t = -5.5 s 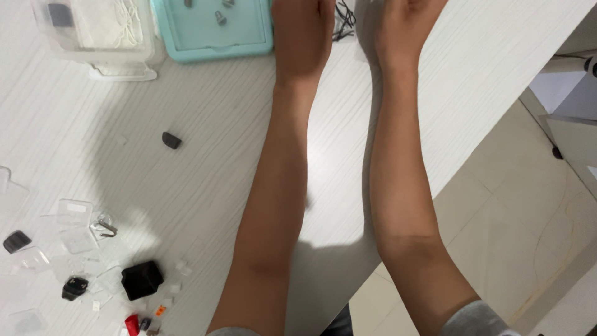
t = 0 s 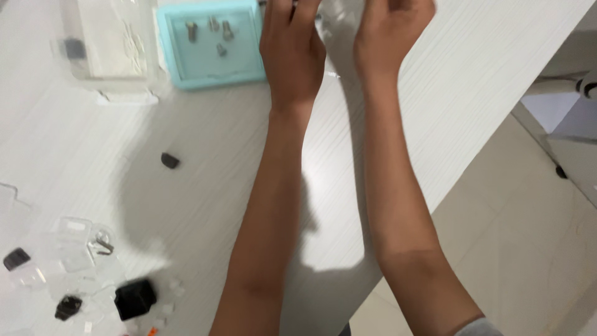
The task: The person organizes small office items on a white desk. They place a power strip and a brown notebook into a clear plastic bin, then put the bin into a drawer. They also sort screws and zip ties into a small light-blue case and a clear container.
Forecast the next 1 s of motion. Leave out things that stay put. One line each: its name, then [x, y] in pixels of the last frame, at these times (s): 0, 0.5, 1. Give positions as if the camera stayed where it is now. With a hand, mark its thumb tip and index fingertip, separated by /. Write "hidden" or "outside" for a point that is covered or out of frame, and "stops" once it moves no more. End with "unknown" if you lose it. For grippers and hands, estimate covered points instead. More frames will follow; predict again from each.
small clear plastic container: [337, 17] outside [344, 1]
left hand: [303, 17]/outside outside outside

